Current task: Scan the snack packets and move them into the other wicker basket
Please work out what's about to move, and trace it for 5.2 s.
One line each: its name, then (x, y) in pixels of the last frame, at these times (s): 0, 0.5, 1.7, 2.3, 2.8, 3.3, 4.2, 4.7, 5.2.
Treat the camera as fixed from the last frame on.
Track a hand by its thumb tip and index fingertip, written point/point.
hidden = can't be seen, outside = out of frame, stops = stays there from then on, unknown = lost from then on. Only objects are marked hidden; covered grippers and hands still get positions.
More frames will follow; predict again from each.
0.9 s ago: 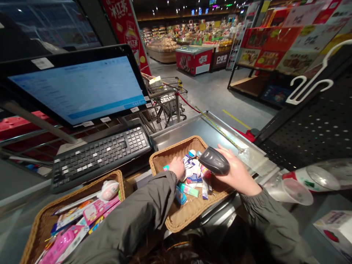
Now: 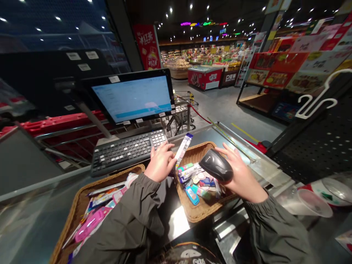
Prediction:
black handheld barcode scanner: (216, 166) (172, 178) (148, 199) (143, 203) (130, 211) (125, 216) (212, 186) (235, 175) (240, 169)
long white and blue stick packet: (183, 148) (150, 164) (129, 176) (109, 191) (89, 206) (88, 216) (78, 221) stops
left hand: (174, 159)/(174, 163) (132, 182)/(133, 185) (103, 200)/(106, 203) (83, 215)/(86, 219) (64, 226)/(73, 226) (64, 229)/(68, 230) (174, 184)/(173, 182) (202, 178)/(201, 176) unknown
right hand: (217, 174)/(213, 161) (179, 185)/(168, 172) (157, 209)/(142, 192) (153, 215)/(140, 201) (137, 221)/(126, 207) (130, 228)/(120, 213) (215, 200)/(207, 180) (236, 186)/(230, 166) (239, 179)/(234, 161)

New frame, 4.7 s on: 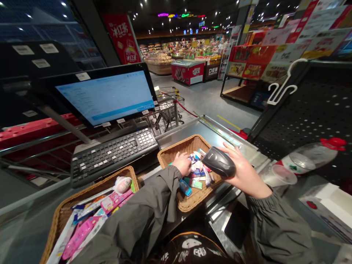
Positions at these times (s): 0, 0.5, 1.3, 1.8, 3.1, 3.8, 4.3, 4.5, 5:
black handheld barcode scanner: (219, 162) (223, 156) (222, 157) (215, 162) (147, 203) (149, 201) (142, 204) (137, 207) (117, 220)
pink and yellow lollipop packet: hidden hidden (189, 156) (180, 155) (111, 189) (113, 185) (91, 207) (84, 216) (88, 231)
right hand: (220, 172)/(214, 155) (223, 165)/(218, 150) (222, 167)/(218, 149) (218, 172)/(211, 154) (156, 212)/(141, 200) (158, 211)/(143, 198) (152, 212)/(135, 202) (147, 215)/(129, 203) (127, 230)/(110, 220)

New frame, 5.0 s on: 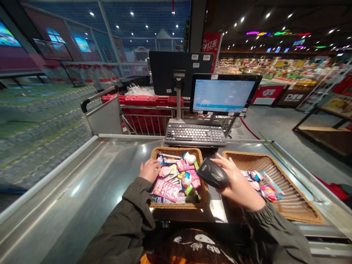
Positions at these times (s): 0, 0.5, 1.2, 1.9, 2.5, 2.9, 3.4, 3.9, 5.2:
black handheld barcode scanner: (213, 173) (207, 181) (325, 207) outside (347, 203) (333, 199) (267, 175) (232, 176) (232, 176)
long white and blue stick packet: hidden hidden hidden (253, 176) (253, 174) (255, 170) (210, 157) (183, 169) (192, 153)
left hand: (159, 169)/(160, 173) (172, 172)/(174, 172) (259, 189)/(265, 185) (264, 195)/(262, 196) (266, 187)/(266, 190) (249, 164)/(248, 168) (209, 153)/(209, 157) (177, 168)/(176, 171) (183, 153)/(182, 156)
right hand: (219, 184)/(208, 170) (211, 189)/(202, 174) (318, 216)/(321, 193) (347, 218)/outside (338, 211)/(346, 190) (328, 208)/(332, 186) (270, 185)/(264, 169) (238, 187)/(228, 170) (239, 187)/(228, 171)

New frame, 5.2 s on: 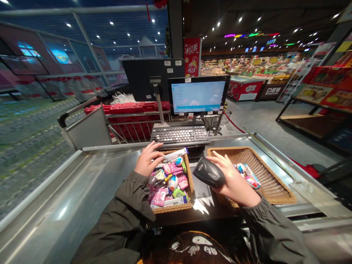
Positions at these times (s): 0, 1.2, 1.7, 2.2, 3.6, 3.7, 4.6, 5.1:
black handheld barcode scanner: (209, 172) (199, 172) (190, 173) (199, 169) (284, 170) (283, 169) (281, 168) (284, 172)
long white and blue stick packet: (174, 155) (157, 159) (152, 162) stops
left hand: (163, 157)/(163, 160) (149, 162)/(151, 163) (143, 165)/(145, 164) (154, 168)/(157, 162) (230, 164)/(229, 164) (229, 164)/(228, 164) (233, 167)/(235, 166) (230, 170)/(231, 169)
right hand: (215, 182)/(205, 168) (205, 182)/(195, 167) (195, 182)/(186, 169) (204, 179)/(196, 167) (281, 178)/(282, 161) (281, 178)/(282, 161) (279, 176)/(279, 159) (282, 180)/(282, 163)

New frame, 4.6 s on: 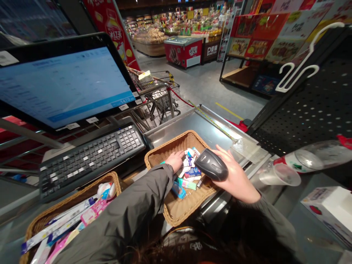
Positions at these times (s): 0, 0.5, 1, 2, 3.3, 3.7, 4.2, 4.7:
black handheld barcode scanner: (211, 165) (214, 169) (215, 180) outside outside outside outside (123, 234)
long white and blue stick packet: (186, 156) (185, 158) (184, 154) (67, 216) (57, 226) (70, 247) (41, 261) (41, 261)
left hand: (182, 161)/(185, 156) (181, 165)/(182, 161) (179, 155)/(180, 159) (29, 259)/(42, 252) (28, 249)/(45, 240) outside/(54, 262) outside outside/(90, 261)
right hand: (211, 175)/(208, 155) (214, 180)/(211, 159) (214, 191)/(211, 168) outside outside outside outside (131, 249)/(116, 232)

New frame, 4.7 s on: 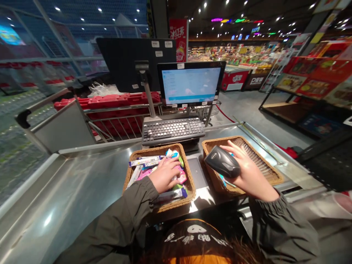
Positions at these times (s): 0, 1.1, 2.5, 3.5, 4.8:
black handheld barcode scanner: (222, 161) (290, 164) (292, 165) (292, 164) (194, 174)
round white and pink lollipop: hidden hidden (236, 152) (248, 144) (171, 160)
left hand: (179, 182)/(178, 180) (233, 167)/(234, 165) (236, 158)/(237, 157) (241, 141)/(240, 143) (164, 155)/(164, 156)
right hand: (226, 171)/(219, 158) (288, 172)/(288, 155) (291, 173)/(290, 156) (289, 172)/(289, 156) (203, 183)/(192, 172)

